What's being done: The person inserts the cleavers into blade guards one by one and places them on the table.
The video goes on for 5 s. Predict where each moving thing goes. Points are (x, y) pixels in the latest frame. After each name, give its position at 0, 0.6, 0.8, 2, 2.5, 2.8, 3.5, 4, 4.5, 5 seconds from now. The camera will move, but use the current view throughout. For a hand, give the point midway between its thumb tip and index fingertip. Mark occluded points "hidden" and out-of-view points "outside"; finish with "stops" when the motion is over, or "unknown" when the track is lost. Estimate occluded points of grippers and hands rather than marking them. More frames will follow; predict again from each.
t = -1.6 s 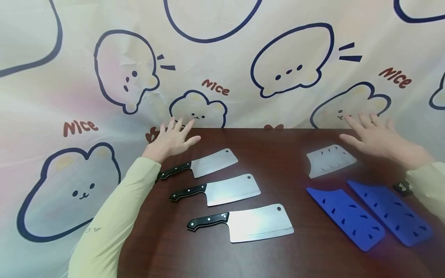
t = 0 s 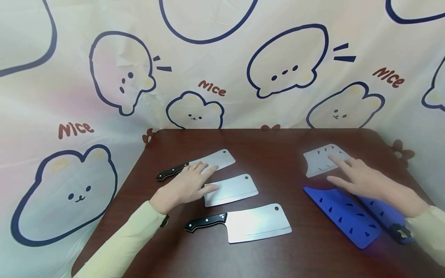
steel cleaver with black handle: (242, 224) (242, 224) (242, 224) (241, 212) (239, 192) (239, 175) (236, 150) (236, 151) (240, 152) (241, 149)
blue blade guard: (343, 215) (343, 215) (343, 215) (337, 198) (334, 183) (335, 173) (331, 162) (331, 164) (328, 167) (328, 169)
left hand: (213, 177) (213, 205) (213, 212) (213, 206) (214, 191) (214, 177) (204, 157) stops
right hand: (325, 169) (332, 196) (335, 200) (324, 184) (327, 172) (328, 156) (329, 145) (337, 145) (331, 148) (330, 149)

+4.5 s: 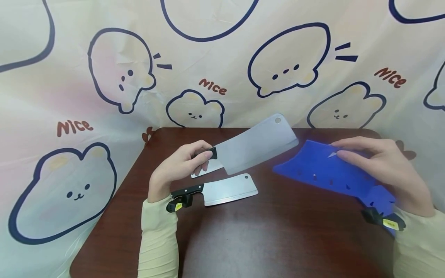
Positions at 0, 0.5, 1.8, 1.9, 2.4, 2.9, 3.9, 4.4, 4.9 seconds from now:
steel cleaver with black handle: (241, 151) (241, 149) (244, 163) (244, 175) (241, 196) (236, 183) (239, 178) (246, 181) (256, 180)
blue blade guard: (330, 168) (329, 169) (334, 175) (337, 179) (330, 194) (330, 168) (327, 164) (316, 169) (300, 173)
left hand: (207, 157) (206, 155) (215, 168) (215, 174) (215, 188) (207, 179) (216, 172) (221, 173) (233, 175)
right hand: (332, 148) (331, 149) (338, 151) (338, 153) (329, 160) (343, 142) (342, 139) (331, 142) (317, 147)

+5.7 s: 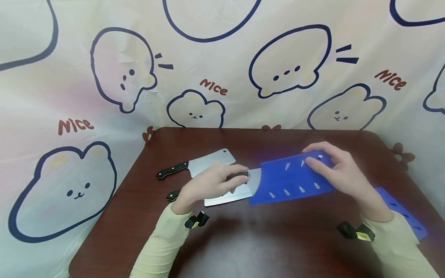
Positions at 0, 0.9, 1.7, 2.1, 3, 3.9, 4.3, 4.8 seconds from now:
steel cleaver with black handle: (262, 181) (265, 213) (270, 223) stops
blue blade guard: (294, 178) (291, 215) (292, 224) stops
blue blade guard: (399, 212) (399, 212) (399, 212) (399, 212) (385, 213) (378, 202) (375, 197) (370, 194)
left hand: (245, 180) (245, 211) (221, 200) (202, 187) (190, 189) (188, 194) (188, 192) (190, 190)
right hand: (300, 157) (291, 206) (319, 200) (337, 191) (374, 197) unknown

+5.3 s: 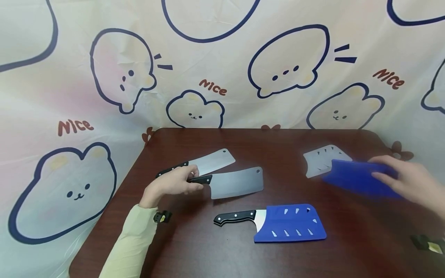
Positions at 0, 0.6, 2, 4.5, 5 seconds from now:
steel cleaver with black handle: (224, 184) (234, 169) (237, 150) (252, 176) (262, 174)
blue blade guard: (362, 178) (352, 150) (338, 153) (346, 159) (332, 162)
left hand: (195, 185) (202, 170) (197, 154) (218, 173) (228, 170)
right hand: (365, 169) (358, 135) (360, 126) (372, 126) (361, 129)

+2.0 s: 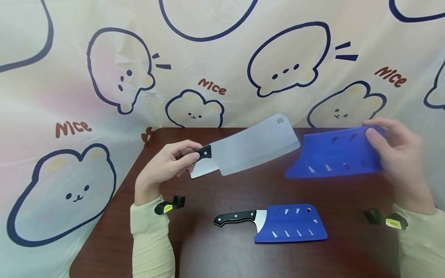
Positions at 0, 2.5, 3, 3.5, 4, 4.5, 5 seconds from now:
steel cleaver with black handle: (236, 151) (252, 178) (261, 175) (275, 172) (271, 171) (263, 175) (261, 182)
blue blade guard: (339, 153) (347, 160) (333, 162) (305, 169) (300, 168) (284, 174) (279, 183)
left hand: (195, 156) (217, 174) (227, 172) (243, 171) (242, 170) (237, 172) (235, 181)
right hand: (362, 126) (374, 126) (362, 129) (321, 143) (311, 145) (291, 159) (284, 169)

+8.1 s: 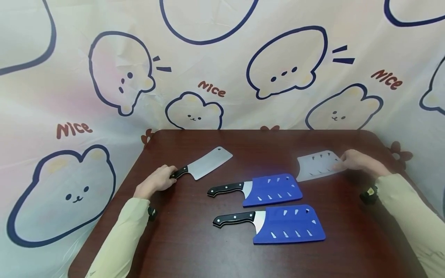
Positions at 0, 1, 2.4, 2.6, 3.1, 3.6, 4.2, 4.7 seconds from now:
steel cleaver with black handle: (197, 167) (202, 164) (224, 144) (226, 141) (228, 133) (228, 135) (235, 137) (235, 136)
translucent white blade guard: (321, 164) (325, 169) (338, 151) (332, 149) (330, 132) stops
left hand: (173, 175) (177, 171) (197, 157) (198, 153) (198, 150) (192, 148) (197, 149) (196, 148)
right hand: (331, 169) (323, 166) (347, 129) (346, 125) (359, 108) (369, 106) stops

